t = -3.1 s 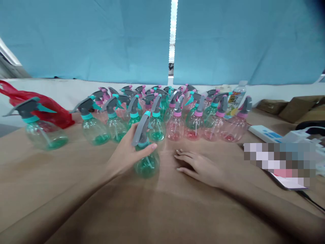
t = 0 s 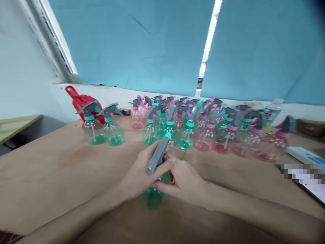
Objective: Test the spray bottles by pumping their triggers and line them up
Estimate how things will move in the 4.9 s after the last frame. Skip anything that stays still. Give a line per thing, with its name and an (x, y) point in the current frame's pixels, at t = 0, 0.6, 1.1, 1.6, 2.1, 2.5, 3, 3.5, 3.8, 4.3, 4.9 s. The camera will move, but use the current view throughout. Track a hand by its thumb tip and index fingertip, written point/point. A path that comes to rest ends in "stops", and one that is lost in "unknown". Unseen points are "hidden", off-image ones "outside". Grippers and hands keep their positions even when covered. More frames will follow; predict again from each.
green spray bottle with grey trigger head: (155, 178) (206, 154) (202, 148) (205, 145) (201, 147) (202, 146) (201, 146) stops
right hand: (151, 185)/(153, 167) (208, 180)/(201, 161) (206, 178)/(199, 160) stops

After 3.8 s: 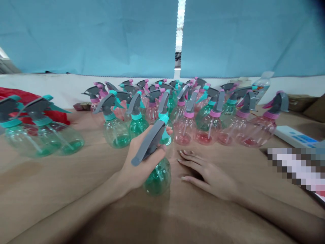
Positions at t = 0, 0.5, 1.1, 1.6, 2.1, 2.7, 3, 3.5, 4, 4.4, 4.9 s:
left hand: (165, 147)/(172, 132) (159, 150)/(167, 144) (163, 144)/(168, 132) (163, 144)/(168, 130) (164, 145)/(168, 125) (163, 144)/(168, 125) (164, 144)/(169, 126) (165, 144)/(170, 127) (163, 146)/(171, 130) (161, 148)/(165, 144) (164, 146)/(169, 130)

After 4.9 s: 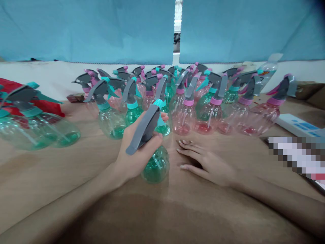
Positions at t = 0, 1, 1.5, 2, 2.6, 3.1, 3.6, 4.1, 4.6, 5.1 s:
left hand: (160, 135)/(166, 119) (160, 133)/(166, 119) (161, 134)/(166, 114) (161, 135)/(168, 116) (160, 140)/(166, 130) (164, 133)/(168, 113) (162, 134)/(167, 114) (164, 134)/(169, 114) (159, 137)/(167, 129) (161, 136)/(166, 119)

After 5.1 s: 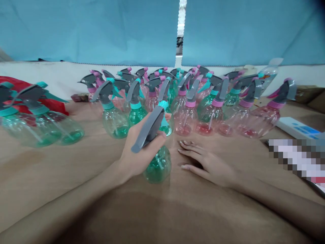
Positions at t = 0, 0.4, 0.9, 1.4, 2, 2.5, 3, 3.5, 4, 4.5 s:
green spray bottle with grey trigger head: (156, 150) (157, 150) (157, 150) (151, 158) (69, 168) (76, 137) (85, 127) (85, 121) stops
green spray bottle with grey trigger head: (114, 115) (114, 115) (114, 115) (114, 115) (114, 115) (114, 115) (114, 115) (114, 115) (114, 115) (113, 123)
left hand: (164, 135)/(169, 119) (164, 133)/(170, 116) (165, 134)/(171, 117) (161, 141)/(169, 123) (76, 145)/(72, 126) (47, 150)/(39, 141) (57, 154)/(53, 147) (61, 155)/(58, 147) (64, 156)/(65, 149) (67, 156)/(69, 151)
right hand: (184, 168)/(178, 150) (184, 168)/(178, 150) (185, 167)/(178, 150) (150, 184)/(154, 155) (54, 198)/(73, 153) (66, 149)/(77, 124) (77, 135)/(85, 110) (80, 141)/(83, 115) (102, 125)/(121, 107) (102, 124)/(120, 114)

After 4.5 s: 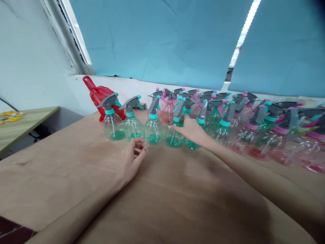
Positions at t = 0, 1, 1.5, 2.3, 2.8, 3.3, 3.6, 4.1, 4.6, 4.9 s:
green spray bottle with grey trigger head: (175, 127) (236, 170) (238, 165) (241, 159) (240, 158) (240, 157) (238, 157) (240, 157) (237, 157) (243, 157)
left hand: (147, 147)/(145, 143) (242, 152)/(244, 141) unknown
right hand: (170, 126)/(179, 121) (241, 190)/(228, 162) (244, 186)/(230, 162) (244, 183)/(230, 161) stops

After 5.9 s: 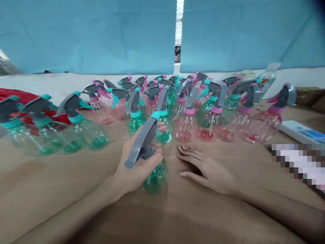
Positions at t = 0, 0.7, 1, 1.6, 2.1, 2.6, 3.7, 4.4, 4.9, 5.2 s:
left hand: (160, 148)/(164, 125) (162, 147)/(165, 127) (162, 147)/(165, 129) (158, 150)/(160, 139) (159, 147)/(163, 126) (162, 148)/(165, 128) (159, 150)/(168, 125) (159, 150)/(161, 138) (161, 145)/(162, 124) (162, 146)/(163, 126)

